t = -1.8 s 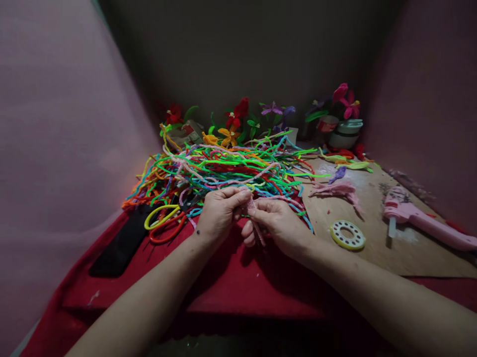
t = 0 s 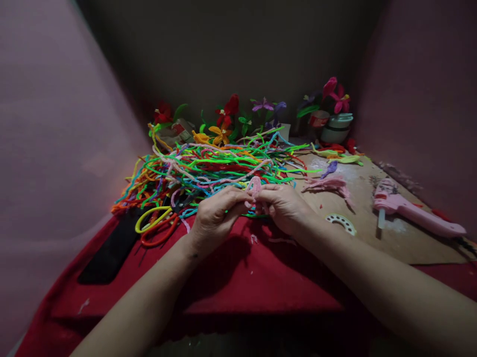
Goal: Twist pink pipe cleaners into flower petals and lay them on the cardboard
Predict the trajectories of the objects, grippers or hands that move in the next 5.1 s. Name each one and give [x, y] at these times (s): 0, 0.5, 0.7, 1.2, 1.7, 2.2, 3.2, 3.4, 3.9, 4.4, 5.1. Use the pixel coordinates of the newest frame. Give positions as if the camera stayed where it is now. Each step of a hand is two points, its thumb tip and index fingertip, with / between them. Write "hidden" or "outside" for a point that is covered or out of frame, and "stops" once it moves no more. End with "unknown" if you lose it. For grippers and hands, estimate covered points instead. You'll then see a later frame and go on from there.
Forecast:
pink pipe cleaner petal: [255, 190] [253, 190] [253, 191] [253, 191] [256, 194] [253, 195] [256, 192] [256, 191] [255, 198] [247, 190] [241, 191]
left hand: [250, 209]/[259, 205] [248, 208]/[253, 206] [245, 205]/[245, 206] [248, 210]/[251, 208] [243, 197]/[241, 188] [253, 205]/[241, 206] [255, 208]/[254, 202] [254, 200]/[253, 209] [256, 204]/[258, 208] [246, 196]/[247, 206] [245, 201]/[241, 204]
right hand: [254, 200]/[253, 198] [253, 202]/[258, 202] [250, 197]/[258, 202] [251, 200]/[251, 203] [250, 199]/[249, 205] [247, 201]/[253, 211] [252, 193]/[254, 201] [251, 191]/[253, 199] [254, 188]/[256, 199] [249, 193]/[248, 201] [249, 190]/[251, 196]

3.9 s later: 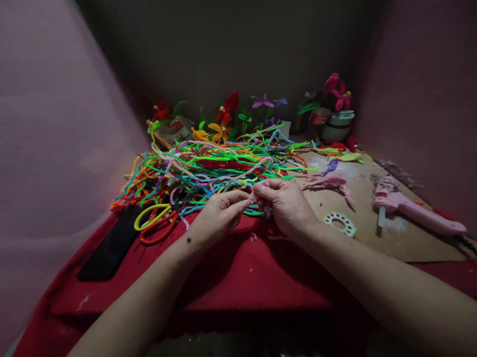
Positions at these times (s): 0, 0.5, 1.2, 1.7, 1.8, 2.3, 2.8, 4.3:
pink pipe cleaner petal: [254, 195] [246, 187] [240, 188] [243, 187] [245, 187] [249, 190] [252, 198] [242, 208]
left hand: [256, 202]/[258, 206] [246, 194]/[246, 203] [245, 198]/[240, 202] [245, 198]/[238, 199] [248, 197]/[241, 197] [248, 197]/[248, 197] [252, 207]/[248, 212] [243, 194]/[247, 204]
right hand: [253, 185]/[255, 197] [248, 190]/[247, 199] [248, 188]/[250, 193] [247, 195]/[245, 200] [245, 194]/[246, 199] [251, 182]/[248, 193] [252, 184]/[256, 191] [236, 209]/[241, 225]

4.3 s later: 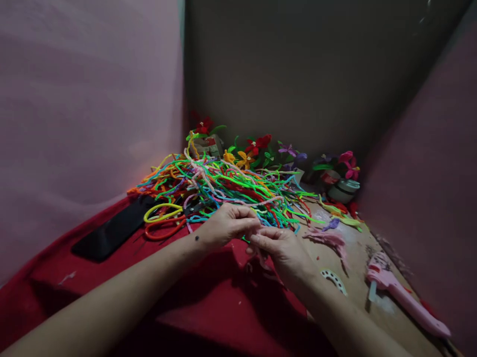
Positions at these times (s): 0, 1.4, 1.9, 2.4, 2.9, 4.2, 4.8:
pink pipe cleaner petal: [256, 236] [273, 246] [283, 227] [281, 231] [276, 240] [275, 260] [273, 258]
left hand: [261, 224]/[261, 234] [272, 229]/[269, 236] [280, 237]/[274, 243] [278, 232]/[275, 241] [281, 237]/[276, 238] [272, 249]/[273, 254] [275, 246]/[272, 251]
right hand: [251, 235]/[249, 252] [264, 241]/[267, 249] [281, 228]/[279, 233] [277, 232]/[276, 241] [271, 244]/[275, 257] [264, 257]/[272, 269] [265, 256]/[273, 270]

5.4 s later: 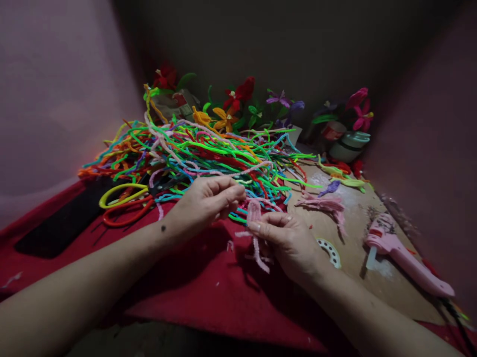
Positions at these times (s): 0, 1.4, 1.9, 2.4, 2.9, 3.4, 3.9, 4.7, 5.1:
pink pipe cleaner petal: [254, 220] [270, 202] [259, 206] [261, 210] [266, 207] [269, 210] [267, 218] [261, 218] [267, 215]
left hand: [246, 193]/[242, 207] [266, 222]/[260, 233] [264, 217]/[257, 230] [265, 214]/[255, 227] [258, 214]/[254, 212] [252, 227]/[258, 227] [257, 220]/[247, 233] [256, 222]/[252, 246] [258, 224]/[256, 235]
right hand: [251, 224]/[261, 241] [268, 201]/[268, 214] [263, 204]/[257, 218] [268, 203]/[259, 221] [262, 207]/[257, 209] [259, 215]/[265, 228] [262, 221]/[266, 233] [259, 222]/[258, 226] [260, 219]/[258, 224]

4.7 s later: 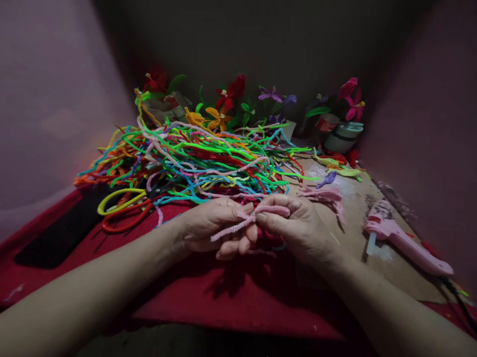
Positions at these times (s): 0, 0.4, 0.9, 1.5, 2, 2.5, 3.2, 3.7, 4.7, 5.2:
pink pipe cleaner petal: [259, 212] [265, 209] [262, 210] [329, 181] [328, 178] [330, 174] [334, 188] [326, 207] [335, 210] [330, 211]
left hand: [255, 216]/[253, 240] [257, 218]/[256, 230] [255, 214]/[253, 222] [321, 188]/[312, 191] [324, 186]/[307, 194] [317, 182]/[310, 187] [323, 195]/[313, 200] [324, 206]/[310, 204] [334, 205]/[323, 203] [316, 185]/[302, 186]
right hand: [257, 216]/[257, 219] [259, 213]/[257, 219] [260, 210]/[255, 215] [233, 260]/[251, 267] [234, 257]/[241, 260] stops

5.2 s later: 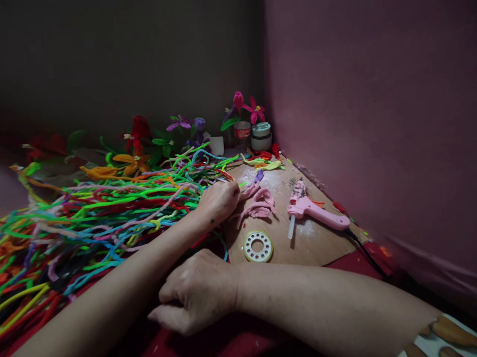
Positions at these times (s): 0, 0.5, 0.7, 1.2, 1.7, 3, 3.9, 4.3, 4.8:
long pink pipe cleaner: hidden hidden hidden hidden hidden hidden [70, 194] [116, 206] [162, 227]
left hand: [243, 193]/[237, 197] [193, 207]/[193, 211] [134, 211]/[136, 216] [82, 222]/[91, 220] [131, 238]/[137, 242] unknown
right hand: [149, 323]/[169, 316] [150, 326]/[178, 317] [157, 322]/[185, 318] [151, 331]/[180, 335] [154, 330]/[181, 330] [155, 303]/[170, 310] [175, 196]/[169, 196] [126, 196]/[128, 188] [196, 168]/[181, 171]

